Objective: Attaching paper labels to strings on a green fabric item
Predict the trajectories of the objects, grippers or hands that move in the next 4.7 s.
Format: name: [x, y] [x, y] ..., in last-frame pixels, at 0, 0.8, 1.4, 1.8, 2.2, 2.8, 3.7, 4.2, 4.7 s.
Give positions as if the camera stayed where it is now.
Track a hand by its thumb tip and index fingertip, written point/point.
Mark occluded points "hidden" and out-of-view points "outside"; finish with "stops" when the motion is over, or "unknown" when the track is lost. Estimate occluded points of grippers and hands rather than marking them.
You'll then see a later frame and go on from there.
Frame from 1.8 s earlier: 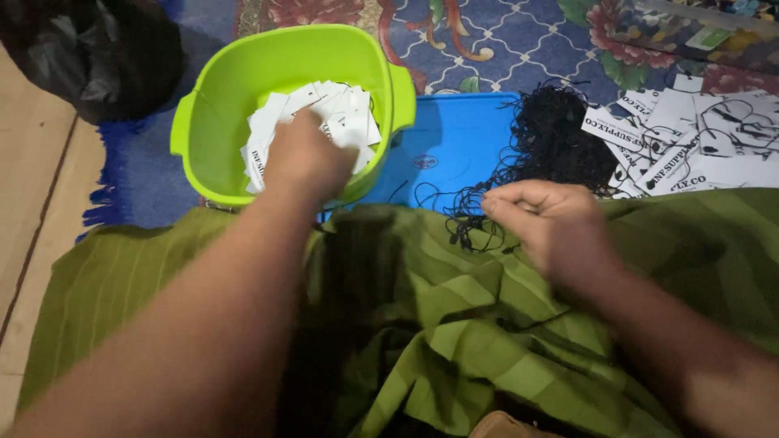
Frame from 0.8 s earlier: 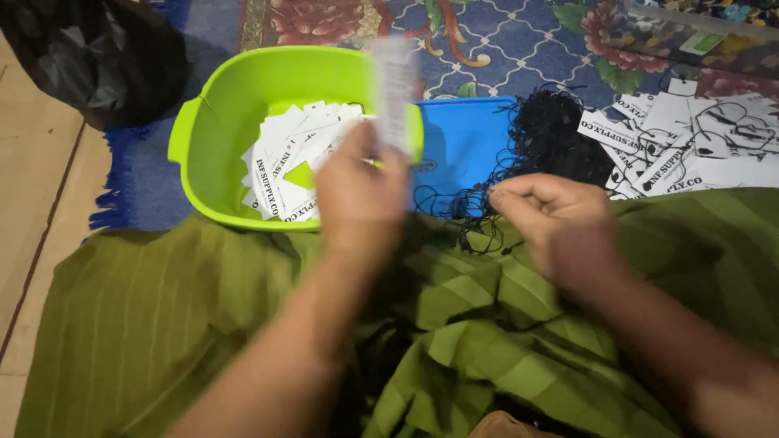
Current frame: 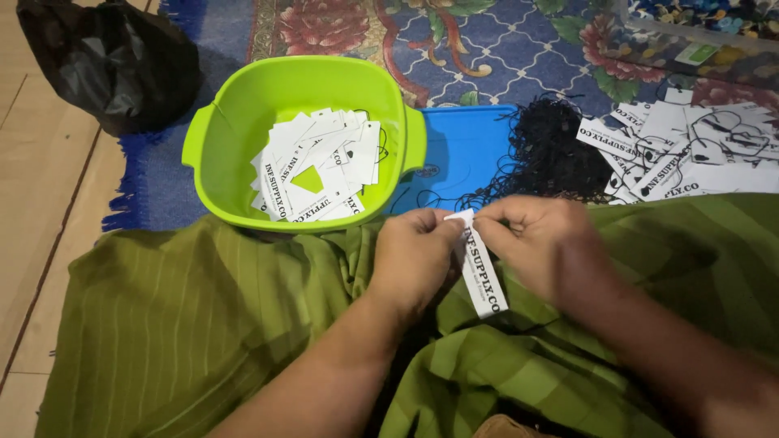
white printed paper label: [478, 264] [488, 271] [491, 281] [518, 260] [466, 253] [457, 269] [461, 248] [459, 253] [457, 259]
black tag string: [475, 217] [474, 226] [466, 231] [492, 204] [488, 213] [488, 215] [478, 211] [489, 214] [468, 216]
left hand: [462, 225]/[465, 233] [464, 239]/[472, 246] [460, 236]/[463, 247] [501, 234]/[475, 209] [445, 221]/[449, 219] [482, 207]/[469, 210] [463, 205]/[473, 220] [486, 207]/[485, 226] [454, 203]/[467, 216]
right hand: [485, 228]/[478, 228] [487, 234]/[481, 234] [476, 258]/[459, 228] [502, 203]/[492, 199] [543, 192]/[551, 195] [491, 230]/[475, 224] [492, 216]/[489, 209] [486, 226]/[477, 222] [485, 223]/[478, 225]

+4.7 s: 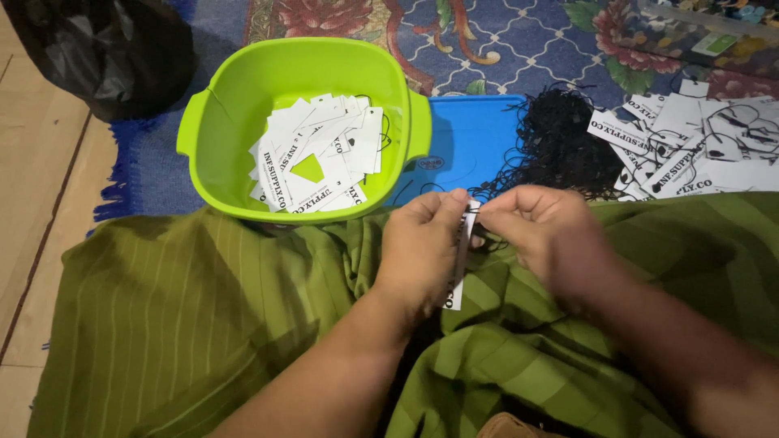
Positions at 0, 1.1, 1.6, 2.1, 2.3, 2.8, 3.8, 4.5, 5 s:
white printed paper label: [461, 255] [477, 224] [470, 222] [512, 187] [634, 131] [646, 156] stops
black tag string: [472, 211] [482, 205] [479, 210] [538, 169] [688, 142] hidden hidden hidden hidden
black tag string: hidden hidden hidden hidden hidden hidden [468, 227] [476, 222] [456, 204]
left hand: [459, 197]/[472, 210] [477, 193]/[481, 213] [473, 193]/[475, 211] [463, 200]/[445, 191] [464, 218]/[449, 203] [475, 231]/[461, 211] [471, 229]/[469, 218] [471, 231]/[470, 232] [431, 190]/[442, 202]
right hand: [490, 218]/[483, 220] [490, 212]/[482, 205] [489, 219]/[483, 220] [548, 186]/[538, 185] [673, 165]/[670, 157] [501, 241]/[486, 218] [478, 258]/[458, 198] [496, 220]/[481, 220] [484, 222]/[467, 206]

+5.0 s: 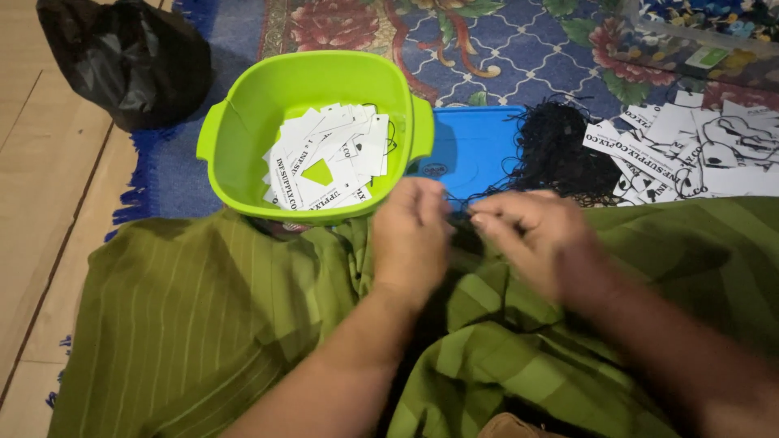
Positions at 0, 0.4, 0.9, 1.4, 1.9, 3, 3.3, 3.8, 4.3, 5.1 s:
white printed paper label: hidden hidden hidden hidden hidden [325, 178] [318, 170] [445, 200] [477, 201] [474, 242]
black tag string: [460, 207] [522, 209] [462, 211] [529, 214] [507, 222] [490, 239] [498, 221] [480, 213] [485, 196] [485, 201]
left hand: [436, 193]/[446, 204] [363, 177]/[375, 180] [416, 185]/[417, 187] [419, 194]/[397, 210] [351, 196]/[334, 183] [335, 177]/[335, 150] [422, 144]/[402, 171] [454, 203]/[456, 210] [479, 207]/[491, 212] [472, 206]/[487, 220]
right hand: [487, 223]/[471, 208] [550, 197]/[547, 200] [491, 224]/[480, 229] [581, 161]/[589, 179] [510, 212]/[509, 204] [498, 252]/[494, 236] [503, 219]/[505, 223] [495, 221]/[490, 222] [499, 209]/[491, 208] [486, 211]/[478, 211]

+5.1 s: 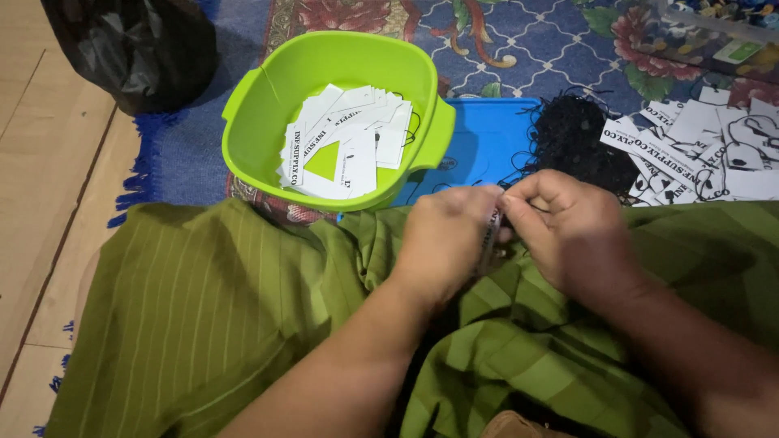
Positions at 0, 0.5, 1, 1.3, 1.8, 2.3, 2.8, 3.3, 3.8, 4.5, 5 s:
white printed paper label: [491, 237] [477, 258] [476, 257] [480, 242] [476, 271] [458, 246] [464, 229] [464, 245] [472, 237] [486, 210] [493, 232]
black tag string: [503, 195] [491, 208] [492, 209] [490, 206] [495, 213] [493, 212] [483, 208] [493, 211] [483, 198] [492, 196] [511, 186]
left hand: [489, 199]/[504, 215] [484, 215]/[498, 224] [483, 215]/[491, 225] [481, 225]/[476, 231] [504, 224]/[489, 210] [458, 225]/[474, 223] [459, 188]/[482, 201] [477, 204]/[483, 211] [491, 198]/[488, 215] [501, 212]/[487, 174] [496, 213]/[514, 206]
right hand: [503, 205]/[495, 205] [504, 212]/[497, 213] [506, 212]/[497, 208] [496, 214]/[497, 192] [505, 221]/[492, 222] [554, 203]/[560, 199] [502, 228]/[485, 220] [514, 210]/[506, 218] [508, 206]/[498, 207] [506, 193]/[493, 202] [525, 197]/[522, 205]

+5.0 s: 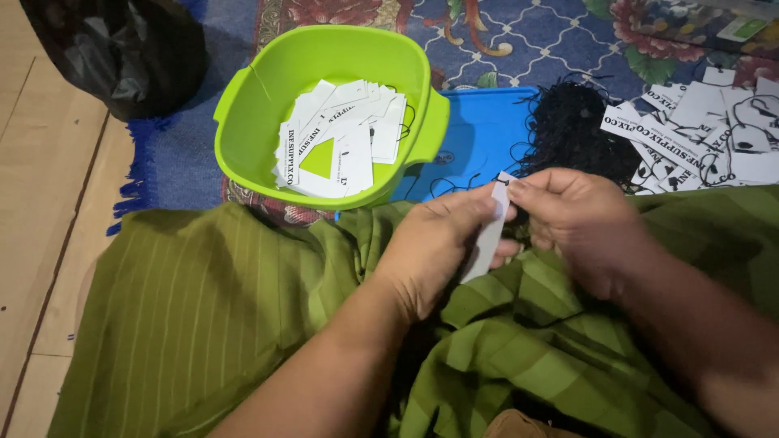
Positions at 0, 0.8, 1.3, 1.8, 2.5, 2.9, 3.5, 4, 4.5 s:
white printed paper label: [488, 229] [494, 243] [490, 201] [487, 231] [504, 206] [482, 198] [544, 168] hidden hidden
black tag string: [504, 181] [500, 200] [500, 188] [506, 184] [510, 196] [488, 188] [584, 168] hidden hidden
left hand: [489, 209]/[508, 201] [504, 217]/[484, 199] [490, 190]/[490, 172] [492, 201]/[496, 193] [498, 208]/[502, 194] [481, 209]/[477, 191] [478, 235]/[468, 212] [478, 236]/[471, 216] [488, 242]/[487, 229]
right hand: [519, 192]/[517, 200] [501, 215]/[500, 220] [506, 204]/[506, 206] [519, 198]/[513, 200] [518, 207]/[508, 211] [506, 207]/[504, 210] [590, 167]/[582, 175] [531, 214]/[520, 182] [501, 217]/[487, 203]

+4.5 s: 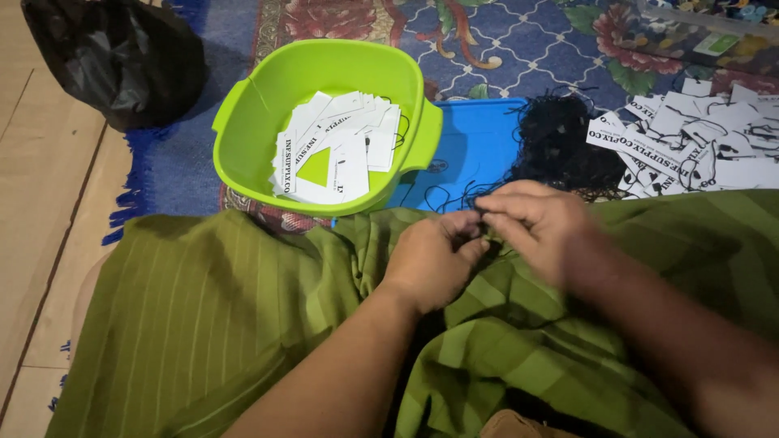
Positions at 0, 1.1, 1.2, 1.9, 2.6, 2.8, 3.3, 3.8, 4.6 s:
left hand: [480, 245]/[480, 232] [474, 241]/[481, 238] [477, 239]/[474, 220] [464, 238]/[455, 192] [480, 241]/[470, 259] [471, 210]/[462, 229] [356, 188]/[344, 181] [347, 185]/[334, 179] [461, 166]/[456, 173]
right hand: [493, 220]/[480, 207] [506, 211]/[500, 231] [502, 220]/[494, 237] [541, 202]/[534, 200] [485, 269]/[445, 228] [484, 228]/[477, 212] [508, 216]/[504, 210] [508, 219]/[504, 217] [506, 204]/[504, 196]

